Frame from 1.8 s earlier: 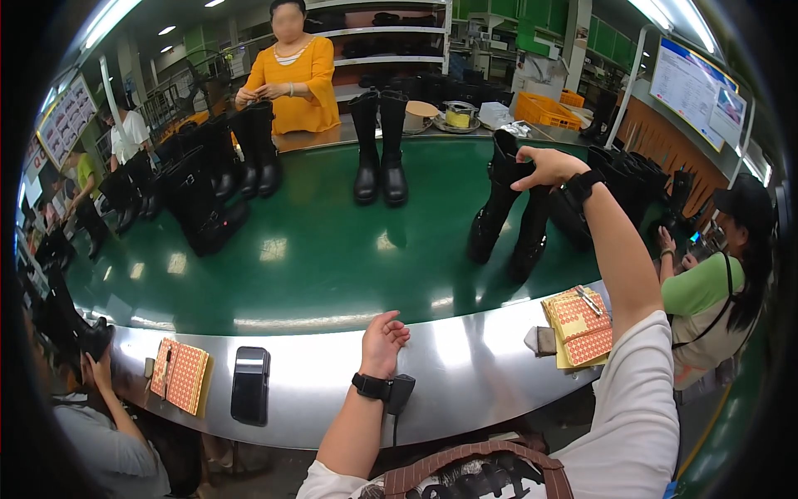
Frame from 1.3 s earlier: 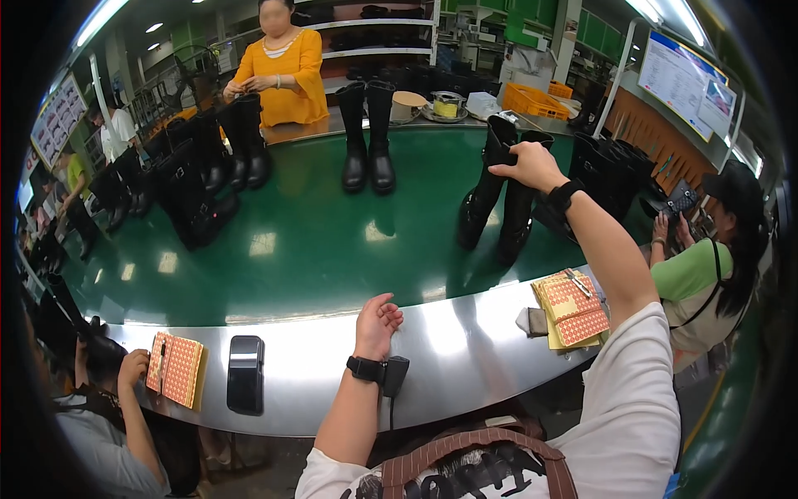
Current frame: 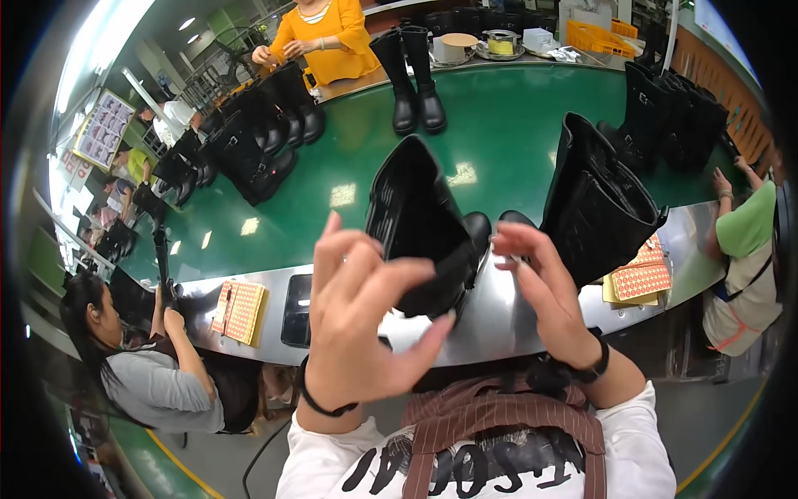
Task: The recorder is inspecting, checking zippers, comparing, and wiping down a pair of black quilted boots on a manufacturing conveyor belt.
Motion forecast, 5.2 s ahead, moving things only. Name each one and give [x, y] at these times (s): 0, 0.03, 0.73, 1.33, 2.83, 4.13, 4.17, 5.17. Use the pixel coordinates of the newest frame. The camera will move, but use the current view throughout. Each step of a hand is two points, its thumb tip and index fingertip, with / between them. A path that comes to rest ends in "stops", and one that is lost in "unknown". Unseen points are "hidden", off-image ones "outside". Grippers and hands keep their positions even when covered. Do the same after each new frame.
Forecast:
black quilted tall boot: [421, 231] [416, 238] [394, 300] [396, 299] [405, 308] [393, 297] [392, 297] [399, 280]
left hand: [426, 328]/[412, 269] [430, 341]/[426, 297] [384, 434]/[385, 403] [413, 432]/[405, 401] [418, 431]/[410, 402] [418, 408]/[396, 388] [417, 406]/[395, 386] [432, 405]/[413, 382]
right hand: [513, 287]/[503, 231] [501, 272]/[495, 217] [430, 243]/[445, 252] [382, 312]/[397, 196] [394, 318]/[389, 200] [401, 298]/[391, 196] [409, 279]/[408, 185] [393, 302]/[400, 287]

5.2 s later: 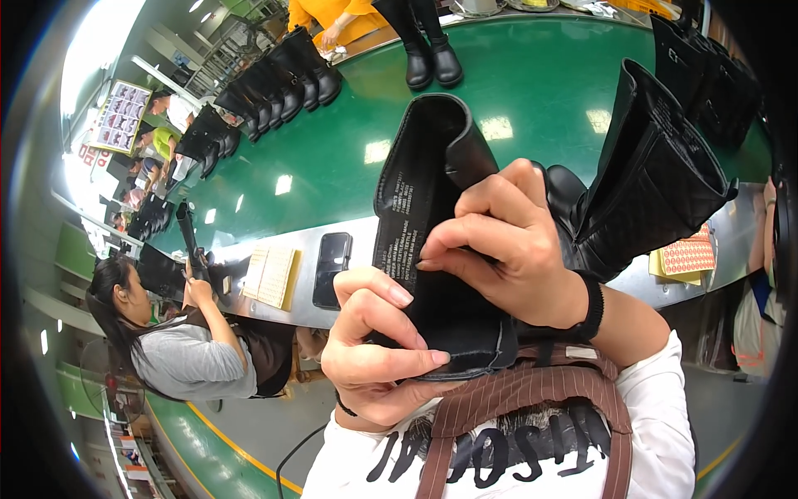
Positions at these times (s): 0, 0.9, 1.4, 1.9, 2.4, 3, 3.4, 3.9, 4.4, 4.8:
black quilted tall boot: [436, 237] [448, 250] [424, 203] [405, 214] [421, 205] [392, 201] [411, 188] [404, 198] [349, 227] [348, 228]
left hand: [466, 390]/[447, 363] [404, 399]/[415, 379] [438, 266]/[381, 230] [463, 280]/[455, 259] [469, 288]/[459, 268] [431, 288]/[367, 251] [400, 222]/[403, 155] [472, 286]/[438, 254] [412, 277]/[362, 262] [553, 233]/[529, 163]
right hand: [428, 264]/[437, 246] [501, 192]/[500, 189] [483, 208]/[483, 185] [480, 270]/[490, 275] [467, 245]/[473, 274] [435, 229]/[451, 262] [446, 231]/[456, 257] [447, 227]/[458, 260] [702, 240]/[716, 150] [690, 255]/[676, 240]

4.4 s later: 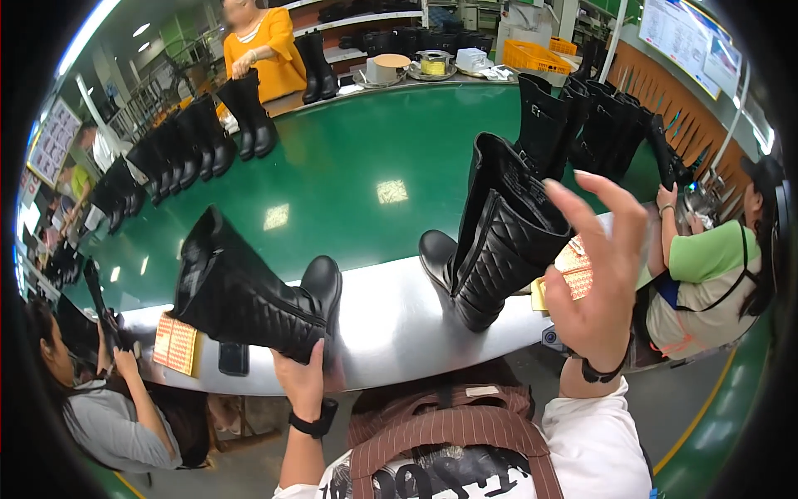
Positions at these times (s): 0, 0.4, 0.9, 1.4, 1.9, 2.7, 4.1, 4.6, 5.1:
black quilted tall boot: [256, 297] [255, 297] [255, 297] [255, 297] [255, 297] [255, 297] [317, 232] [309, 240] [298, 248]
black quilted tall boot: [499, 237] [497, 240] [500, 232] [505, 236] [499, 237] [490, 237] [458, 199] [453, 192] [468, 180]
left hand: [316, 342]/[269, 330] [433, 290]/[407, 234] [447, 229]/[448, 207] [453, 322]/[445, 323] [463, 295]/[467, 316] [401, 361]/[389, 357] [358, 253]/[374, 241] [364, 259]/[375, 246] [345, 258]/[360, 249]
right hand: [561, 271]/[563, 200] [559, 284]/[539, 276] [538, 252]/[579, 207] [483, 327]/[492, 289] [467, 320]/[473, 303] [476, 329]/[473, 302] [439, 243]/[423, 232] [436, 247]/[421, 237] [448, 276]/[458, 246]

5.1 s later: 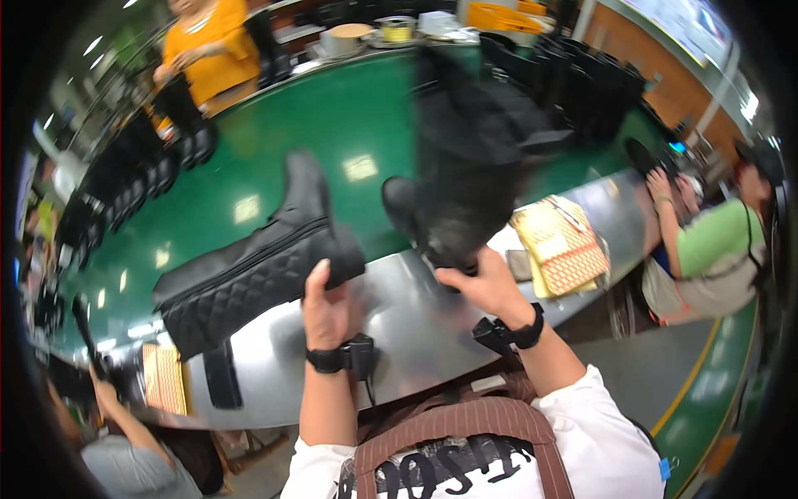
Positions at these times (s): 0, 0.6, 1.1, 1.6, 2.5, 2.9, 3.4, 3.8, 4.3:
black quilted tall boot: [264, 268] [270, 332] [280, 361] [271, 370] [251, 431] [255, 435] [256, 431] [253, 436] [252, 412]
black quilted tall boot: [464, 168] [472, 214] stops
small white cleaning block: [506, 266] [506, 266] [506, 266] [505, 261] [389, 349] [388, 355] [388, 342] [378, 345] [405, 352]
small brown rubber block: hidden hidden [529, 250] [553, 240] stops
left hand: [321, 266]/[336, 251] [337, 319]/[349, 289] [350, 342]/[361, 310] [354, 351]/[346, 317] [372, 389]/[346, 348] [376, 385]/[357, 349] [374, 380]/[349, 347] [369, 380]/[345, 347] [342, 391]/[309, 347]
right hand: [441, 274]/[448, 236] [482, 298]/[484, 249] [530, 269]/[529, 233] [501, 269]/[517, 250] [386, 349]/[414, 351] [387, 354]/[414, 357] [385, 354]/[410, 354] [378, 354]/[401, 353] [411, 350]/[429, 348]

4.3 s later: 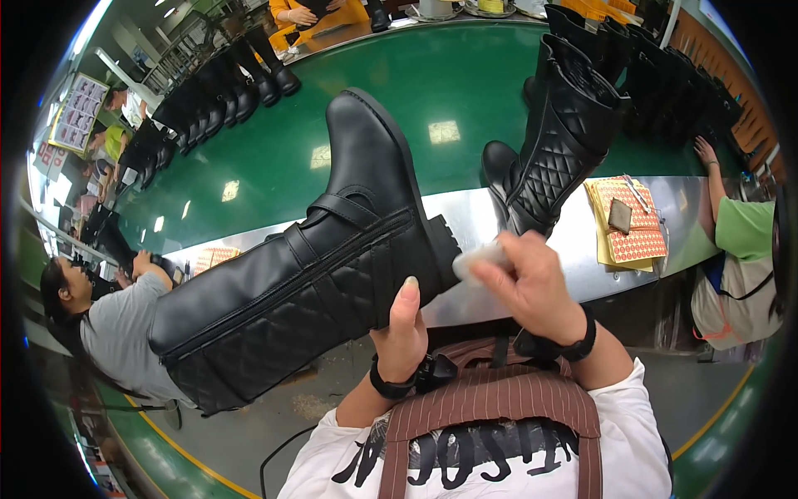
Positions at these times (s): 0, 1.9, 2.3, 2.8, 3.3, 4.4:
black quilted tall boot: [318, 274] [368, 247] [367, 271] [436, 254] hidden hidden
black quilted tall boot: [557, 143] [544, 204] [575, 237] [514, 245] [473, 236] [474, 248]
small white cleaning block: [479, 259] hidden hidden [588, 234] stops
left hand: [408, 289]/[385, 241] [428, 272]/[442, 247] [453, 279]/[447, 257] [391, 197]/[424, 184] unknown
right hand: [485, 258]/[502, 262] [532, 242]/[506, 232] [493, 264]/[497, 227] [510, 177]/[481, 152] [487, 180]/[473, 164] [499, 178]/[467, 183]

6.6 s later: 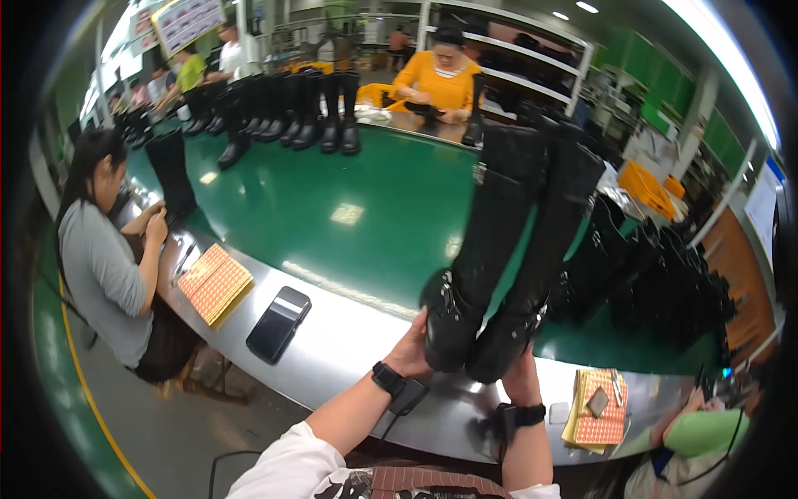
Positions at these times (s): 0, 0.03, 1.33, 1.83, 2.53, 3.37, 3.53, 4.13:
black quilted tall boot: [484, 243] [485, 253] [526, 165] stops
black quilted tall boot: [536, 256] [534, 258] [500, 163] [500, 165] [498, 164] [473, 264] [498, 278] [520, 293]
left hand: [425, 307]/[464, 307] [425, 307]/[462, 306] [435, 340]/[442, 338] [436, 338]/[444, 335] [437, 342]/[444, 341] [403, 290]/[438, 289] [439, 325]/[464, 307] [467, 347]/[468, 317]
right hand: [528, 337]/[504, 317] [521, 340]/[510, 317] [487, 208]/[507, 189] [488, 248]/[497, 226] [501, 199]/[498, 217] [530, 353]/[523, 367] [547, 360]/[536, 375] [493, 355]/[501, 346]

